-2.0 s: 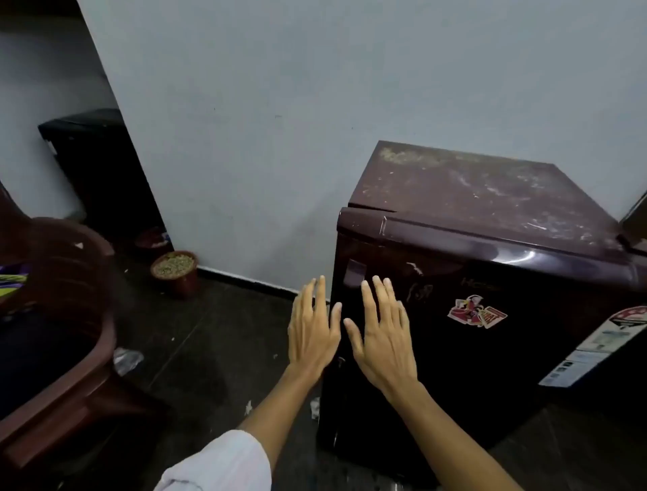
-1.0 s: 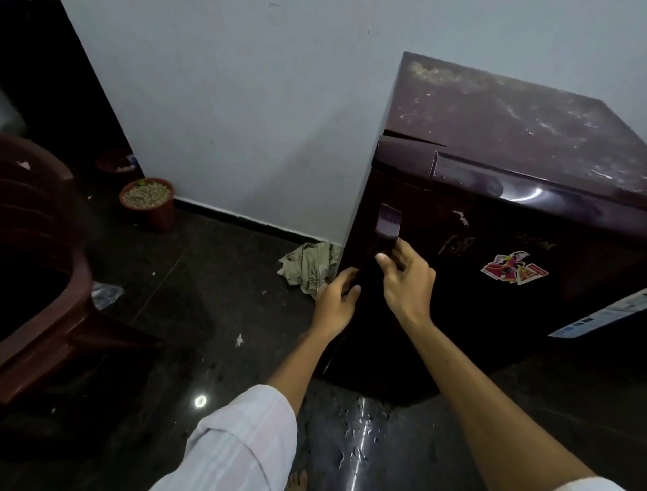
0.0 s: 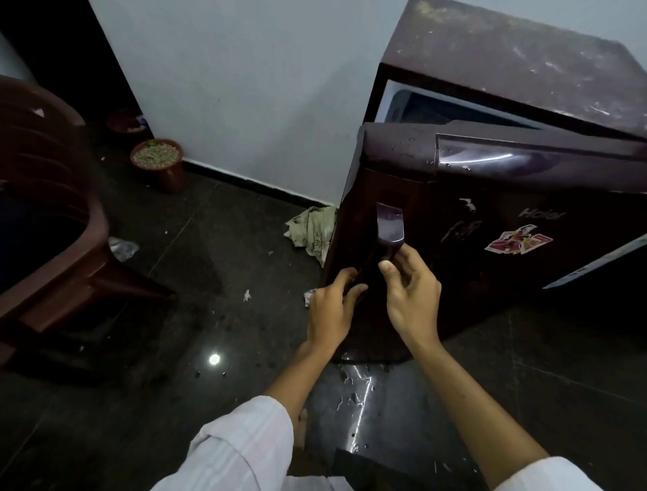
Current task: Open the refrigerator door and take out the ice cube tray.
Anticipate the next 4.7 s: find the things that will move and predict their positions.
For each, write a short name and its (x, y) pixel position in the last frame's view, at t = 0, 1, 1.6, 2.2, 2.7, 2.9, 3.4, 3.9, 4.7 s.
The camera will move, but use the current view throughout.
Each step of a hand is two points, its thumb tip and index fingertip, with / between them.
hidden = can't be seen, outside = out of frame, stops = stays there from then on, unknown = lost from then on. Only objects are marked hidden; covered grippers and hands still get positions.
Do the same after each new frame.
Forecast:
maroon refrigerator door: (480, 243) (566, 360) (633, 418) outside outside outside (596, 358) stops
left hand: (364, 282)/(355, 270) outside/(490, 478) outside outside outside outside (522, 464)/(526, 412) (500, 341)/(492, 293) (438, 186)/(434, 159)
right hand: (385, 261)/(387, 240) outside outside outside outside outside (525, 462)/(573, 439) (505, 370)/(543, 329) (456, 198)/(482, 178)

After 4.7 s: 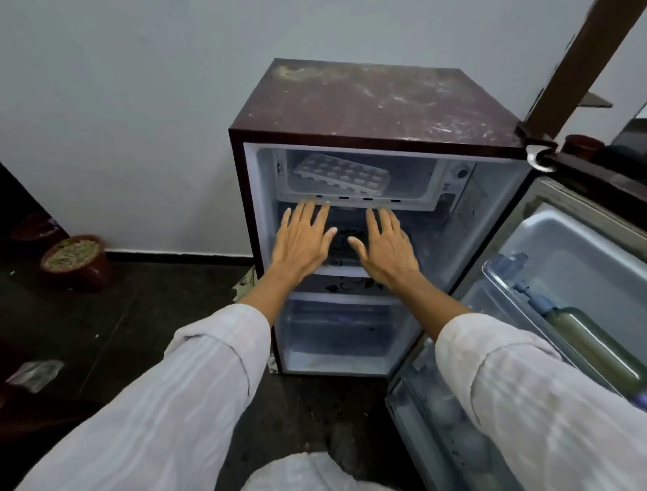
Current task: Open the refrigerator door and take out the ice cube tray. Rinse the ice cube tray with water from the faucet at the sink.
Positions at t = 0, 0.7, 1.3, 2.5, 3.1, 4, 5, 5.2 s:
white ice cube tray: (342, 174) (351, 178) (354, 179) (374, 275) (444, 391) outside hidden hidden
left hand: (332, 228)/(322, 203) (327, 174)/(316, 162) (325, 182)/(317, 175) (314, 263)/(311, 254) (369, 344)/(375, 329) outside unknown
right hand: (352, 236)/(373, 210) (373, 182)/(387, 183) (387, 184)/(384, 190) (435, 296)/(429, 292) (527, 453)/(520, 444) outside unknown

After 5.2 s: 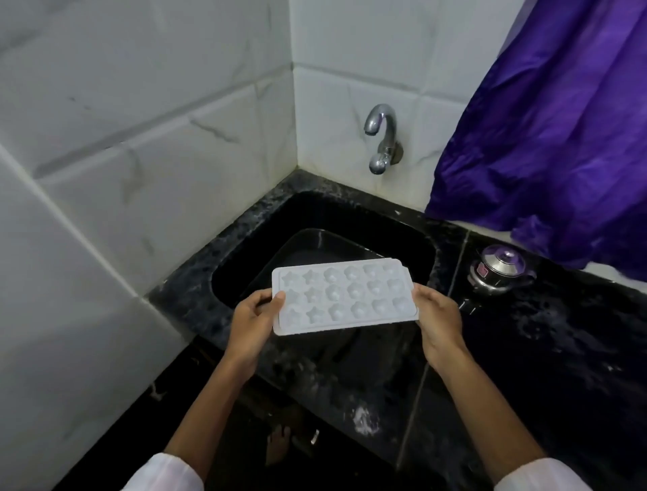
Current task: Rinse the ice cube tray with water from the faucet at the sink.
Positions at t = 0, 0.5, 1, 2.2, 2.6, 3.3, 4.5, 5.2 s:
white ice cube tray: (345, 297) (311, 226) (320, 207) (324, 208) (326, 208) (324, 205) (322, 199) (321, 193)
left hand: (281, 294)/(286, 294) (264, 222)/(268, 223) (272, 200)/(278, 201) (275, 201)/(281, 200) (276, 200)/(281, 202) (274, 198)/(280, 201) (275, 194)/(282, 194) (272, 188)/(278, 189)
right hand: (410, 289)/(404, 285) (388, 186)/(384, 188) (375, 160)/(379, 167) (373, 156)/(382, 167) (373, 156)/(380, 168) (380, 157)/(378, 166) (356, 184)/(364, 182) (356, 180)/(364, 174)

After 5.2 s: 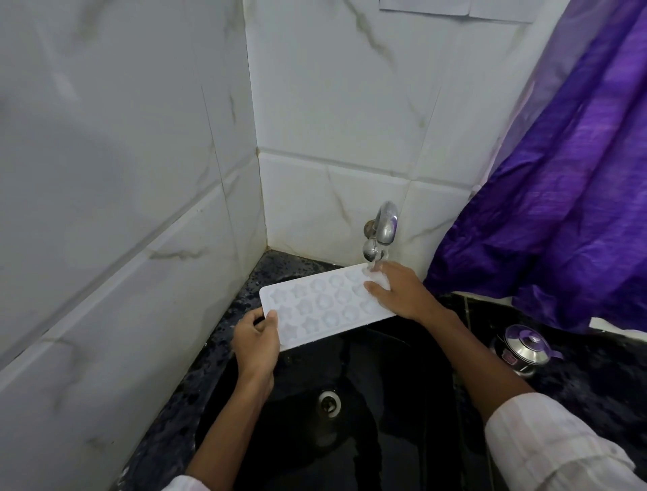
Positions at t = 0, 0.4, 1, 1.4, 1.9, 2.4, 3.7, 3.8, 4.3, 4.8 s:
white ice cube tray: (331, 305) (323, 298) (322, 300) (318, 296) (316, 295) (322, 295) (333, 341) (334, 344) (340, 331) (343, 317)
left hand: (272, 310)/(280, 312) (267, 305)/(275, 309) (263, 306)/(271, 304) (260, 305)/(267, 303) (259, 305)/(266, 306) (262, 305)/(268, 303) (273, 338)/(278, 340) (275, 342)/(278, 342) (280, 332)/(279, 327) (277, 318)/(278, 311)
right hand: (368, 282)/(370, 270) (371, 281)/(365, 273) (369, 285)/(364, 280) (367, 284)/(369, 275) (363, 298)/(367, 286) (363, 302)/(371, 285) (392, 333)/(386, 330) (393, 339)/(388, 337) (403, 337)/(402, 335) (414, 326)/(415, 326)

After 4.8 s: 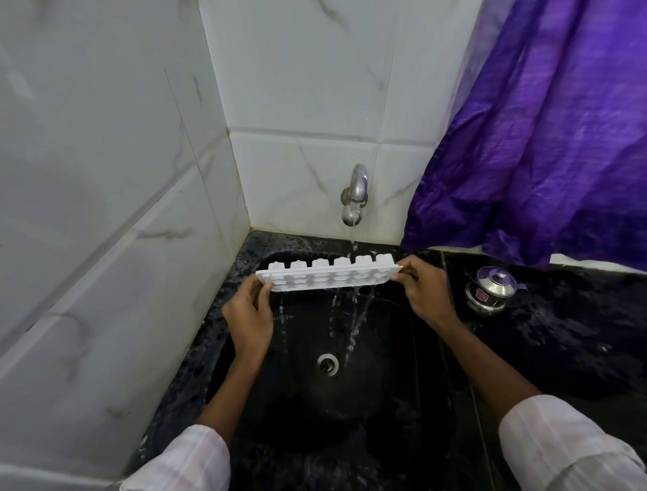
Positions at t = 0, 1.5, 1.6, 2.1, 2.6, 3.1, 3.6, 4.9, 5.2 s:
white ice cube tray: (329, 274) (324, 272) (324, 272) (322, 271) (322, 268) (320, 260) (323, 257) (317, 246) (318, 248)
left hand: (267, 282)/(267, 276) (271, 274)/(282, 278) (272, 272)/(283, 274) (271, 271)/(281, 273) (269, 271)/(279, 270) (264, 267)/(275, 267) (266, 264)/(278, 266) (264, 254)/(270, 250) (264, 256)/(269, 251)
right hand: (393, 275)/(394, 274) (360, 260)/(353, 251) (357, 259)/(347, 249) (352, 257)/(344, 246) (351, 254)/(345, 244) (348, 255)/(352, 247) (346, 253)/(348, 249) (344, 258)/(354, 247) (345, 259)/(350, 250)

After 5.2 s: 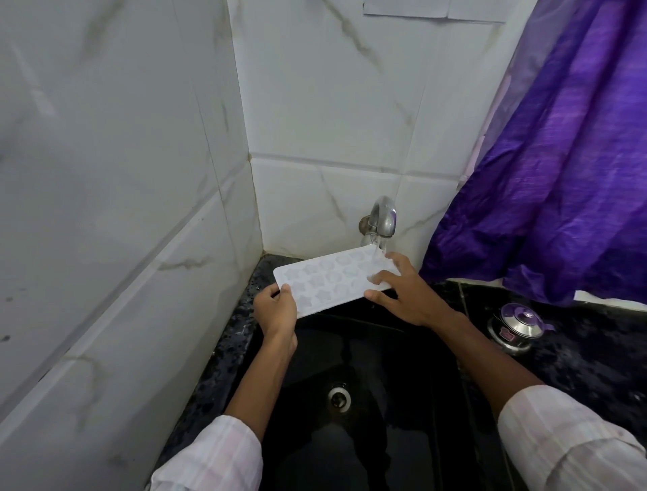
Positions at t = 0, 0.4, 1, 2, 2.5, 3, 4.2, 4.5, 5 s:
white ice cube tray: (340, 280) (337, 285) (341, 304) (343, 301) (348, 311) (358, 313) (359, 299) (359, 297) (369, 274)
left hand: (283, 287)/(290, 283) (281, 290)/(287, 285) (281, 307)/(286, 302) (281, 308)/(281, 302) (283, 311)/(284, 305) (300, 309)/(306, 304) (307, 298)/(310, 291) (308, 297)/(310, 290) (311, 274)/(319, 269)
right hand: (369, 293)/(372, 284) (365, 301)/(370, 289) (397, 285)/(400, 283) (403, 304)/(408, 296) (413, 323)/(412, 314) (419, 305)/(422, 289) (378, 288)/(370, 281) (379, 285)/(368, 279) (392, 272)/(379, 274)

